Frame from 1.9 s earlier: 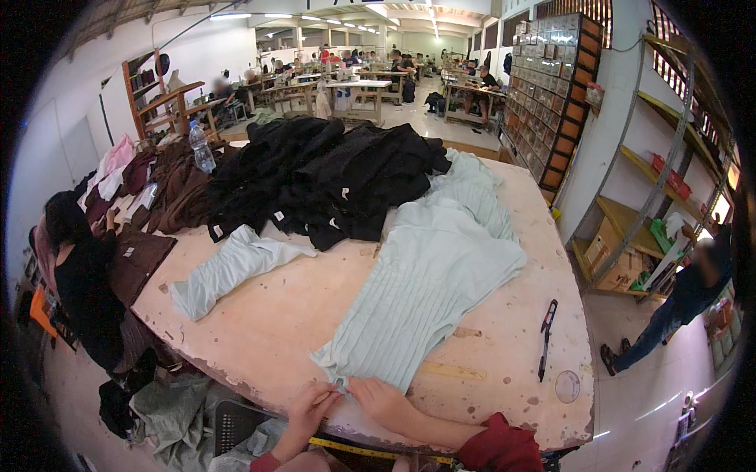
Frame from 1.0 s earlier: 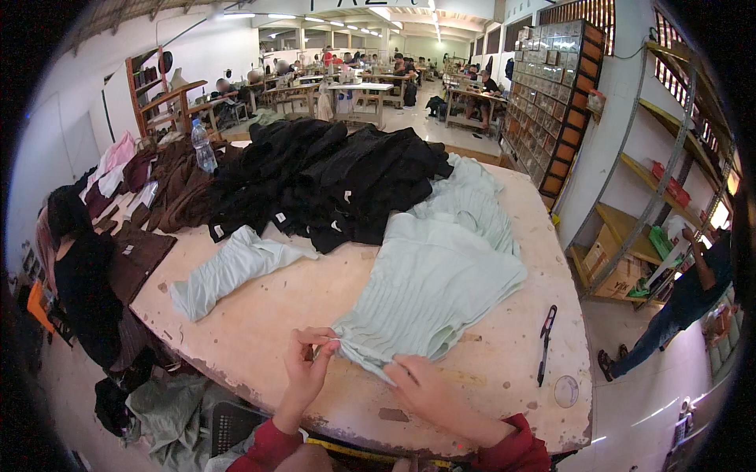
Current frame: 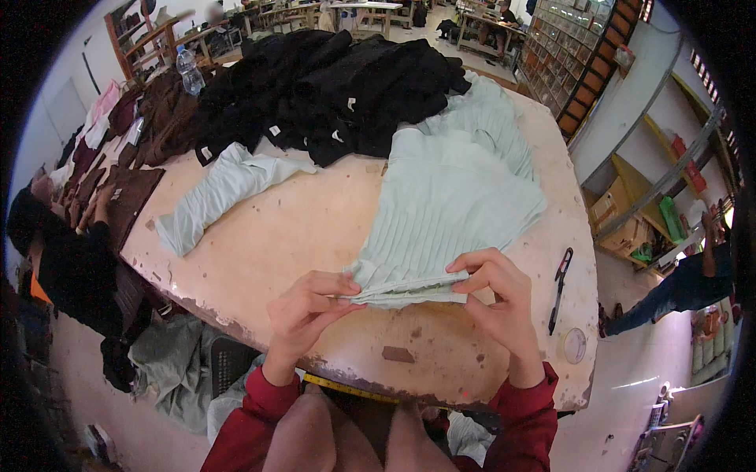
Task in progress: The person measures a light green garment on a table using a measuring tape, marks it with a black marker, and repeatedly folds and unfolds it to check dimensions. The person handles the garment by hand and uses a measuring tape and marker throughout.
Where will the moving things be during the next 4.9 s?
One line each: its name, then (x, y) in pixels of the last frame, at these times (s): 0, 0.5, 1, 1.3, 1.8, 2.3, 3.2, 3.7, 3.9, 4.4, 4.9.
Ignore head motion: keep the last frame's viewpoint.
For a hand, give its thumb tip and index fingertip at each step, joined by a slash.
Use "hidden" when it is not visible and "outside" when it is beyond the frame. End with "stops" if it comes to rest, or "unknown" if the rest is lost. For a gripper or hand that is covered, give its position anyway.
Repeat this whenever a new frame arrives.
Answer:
light green pleated garment: (443, 206) (447, 208) (430, 215) (420, 221) (400, 242) (400, 242) (385, 225) (401, 339) (388, 336) (409, 338) (404, 343)
left hand: (356, 307)/(338, 306) (346, 307)/(327, 305) (316, 311)/(326, 301) (289, 316)/(290, 313) (336, 359)/(326, 350) (317, 332)/(315, 332) (237, 286)/(235, 283) (217, 249)/(220, 242) (262, 259)/(269, 243) (386, 296)/(384, 282) (381, 302)/(374, 289)
right hand: (467, 295)/(463, 290) (451, 301)/(468, 297) (422, 277)/(429, 267) (415, 285)/(424, 281) (412, 303)/(415, 293) (415, 292)/(412, 284) (512, 275)/(505, 258) (619, 262)/(613, 274) (524, 271)/(529, 274) (513, 282)/(520, 271) (511, 285)/(515, 284)

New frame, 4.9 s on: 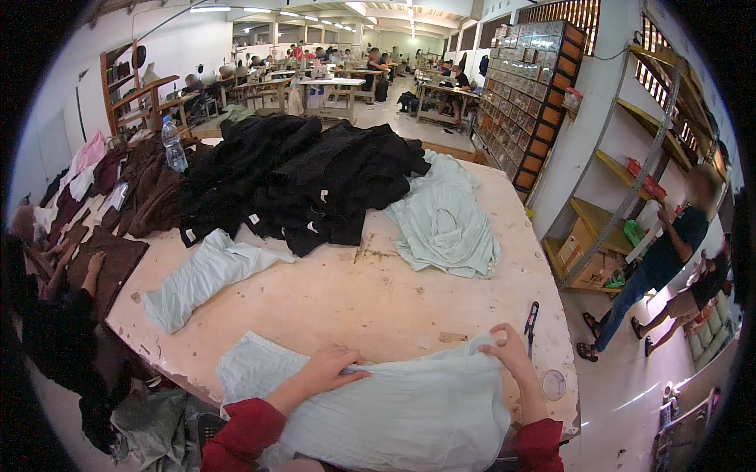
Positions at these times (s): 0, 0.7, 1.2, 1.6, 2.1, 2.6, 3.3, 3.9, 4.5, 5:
light green pleated garment: (390, 411) (390, 417) (391, 418) (398, 431) (390, 423) outside outside stops
light green pleated garment: (444, 222) (444, 222) (444, 222) (444, 222) (444, 222) (444, 222) (461, 227) (464, 219) (384, 329) (388, 359)
clear tape roll: (553, 385) (553, 385) (553, 385) (553, 385) (553, 385) (553, 385) (551, 355) (548, 331) stops
left hand: (364, 377)/(356, 365) (360, 376)/(355, 369) (342, 373)/(336, 366) (323, 393)/(321, 392) (355, 409)/(357, 398) (452, 273)/(459, 255) (419, 254)/(409, 247) (403, 214)/(403, 195) (154, 222)/(174, 178) (309, 214)/(298, 197)
right hand: (483, 345)/(487, 344) (520, 384)/(520, 379) (502, 356)/(500, 347) (526, 403)/(526, 398) (376, 437)/(404, 398) outside (537, 367)/(542, 375) (541, 339)/(559, 331) (446, 284)/(432, 274) (496, 309)/(484, 310)

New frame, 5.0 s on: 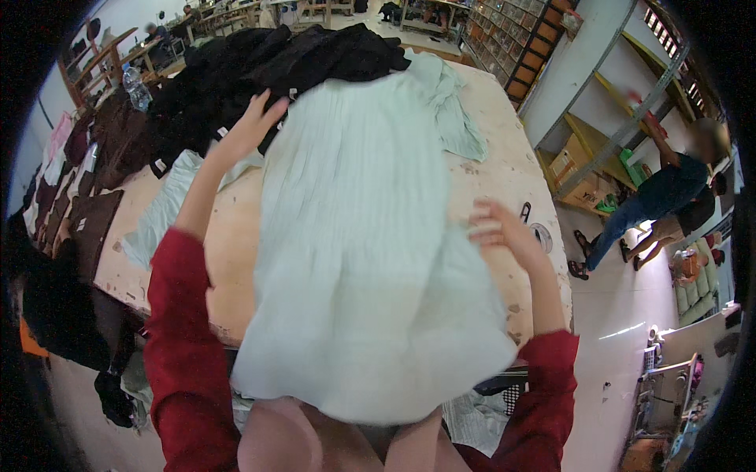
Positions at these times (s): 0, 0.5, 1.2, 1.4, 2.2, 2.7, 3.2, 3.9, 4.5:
light green pleated garment: (360, 248) (355, 246) (350, 252) (350, 245) (368, 238) (376, 234) (396, 233) (385, 230) (379, 226)
left hand: (279, 110)/(268, 97) (275, 273)/(281, 280) (208, 321)/(203, 296) (203, 307)/(204, 294) (226, 263)/(235, 264) (295, 220)/(290, 198) (343, 168)/(344, 185) (357, 185)/(358, 186) (413, 240)/(418, 229)
right hand: (489, 205)/(476, 206) (464, 279)/(468, 285) (416, 317)/(423, 289) (346, 349)/(336, 329) (459, 253)/(461, 267) (431, 238)/(434, 260) (469, 265)/(469, 262) (452, 279)/(457, 278) (438, 264)/(443, 254)

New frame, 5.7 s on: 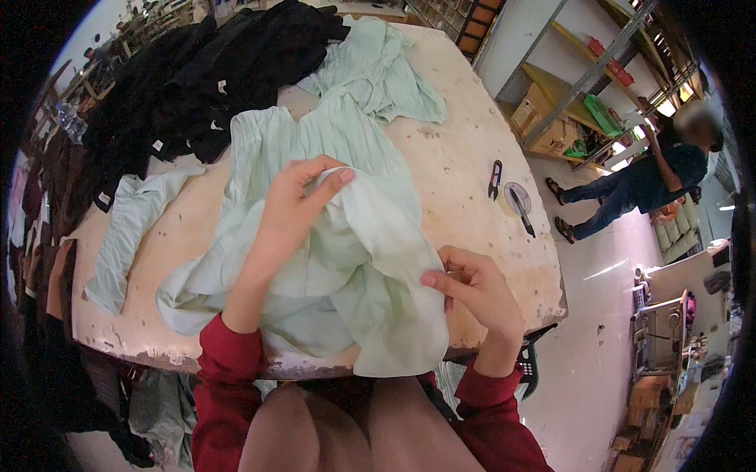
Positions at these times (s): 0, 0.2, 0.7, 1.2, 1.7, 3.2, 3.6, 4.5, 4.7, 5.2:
light green pleated garment: (325, 242) (310, 220) (323, 229) (317, 230) (319, 221) (313, 236) (303, 241) (303, 243) (313, 242) (309, 268)
left hand: (346, 181)/(339, 172) (427, 282)/(407, 211) (330, 309)/(321, 311) (357, 307)/(358, 294) (225, 293)/(228, 287) (237, 321)/(239, 315) (250, 328)/(248, 322) (226, 320)/(239, 323) (230, 320)/(241, 322) (165, 328)/(152, 309)
right hand: (424, 281)/(423, 273) (453, 197)/(445, 196) (517, 239)/(516, 234) (420, 277)/(405, 259) (514, 241)/(509, 227) (419, 257)/(411, 261) (410, 248)/(413, 227) (366, 260)/(373, 276) (365, 267)/(371, 278) (489, 223)/(501, 201)

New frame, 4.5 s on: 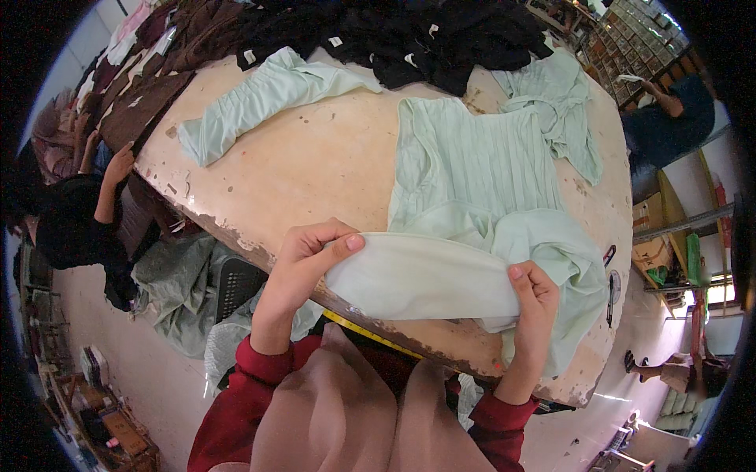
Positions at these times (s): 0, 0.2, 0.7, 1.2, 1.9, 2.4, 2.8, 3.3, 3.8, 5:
light green pleated garment: (478, 218) (483, 222) (451, 239) (455, 235) (453, 270) (443, 276) (471, 297) (461, 274) (474, 275) (506, 294)
left hand: (359, 241)/(364, 251) (357, 243)/(361, 250) (253, 207)/(249, 182) (284, 153)/(290, 158) (233, 264)/(236, 264) (274, 220)/(272, 208) (543, 211)/(547, 189) (544, 178)/(538, 188) (559, 181)/(550, 191) (592, 198)/(584, 195)
right hand: (514, 265)/(507, 281) (506, 270)/(501, 282) (591, 293)/(609, 281) (576, 262)/(581, 252) (553, 405)/(549, 395) (538, 367)/(543, 370) (558, 313)/(559, 300) (547, 216)/(520, 219) (574, 223)/(545, 219) (561, 323)/(551, 320)

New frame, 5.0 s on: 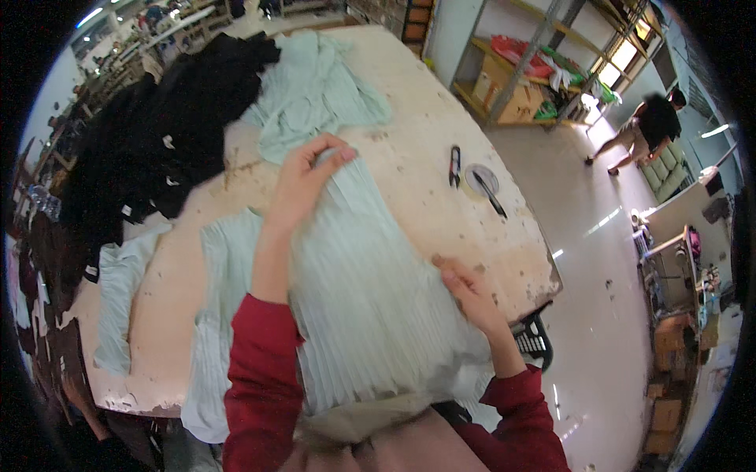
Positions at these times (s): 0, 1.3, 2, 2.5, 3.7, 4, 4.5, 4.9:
light green pleated garment: (354, 301) (361, 297) (337, 315) (320, 314) (327, 284) (327, 284) (315, 296) (295, 319)
left hand: (350, 154)/(345, 157) (349, 142)/(338, 147) (287, 397)/(281, 374) (233, 334)/(235, 335) (229, 348)/(213, 341) (221, 358)/(217, 356) (218, 374)/(214, 380) (207, 383)/(211, 388)
right hand: (441, 267)/(433, 271) (457, 292)/(457, 294) (445, 317)/(438, 286) (254, 244)/(248, 227) (216, 348)/(226, 337) (216, 344)/(224, 337) (219, 342)/(217, 331) (201, 328)/(208, 321)

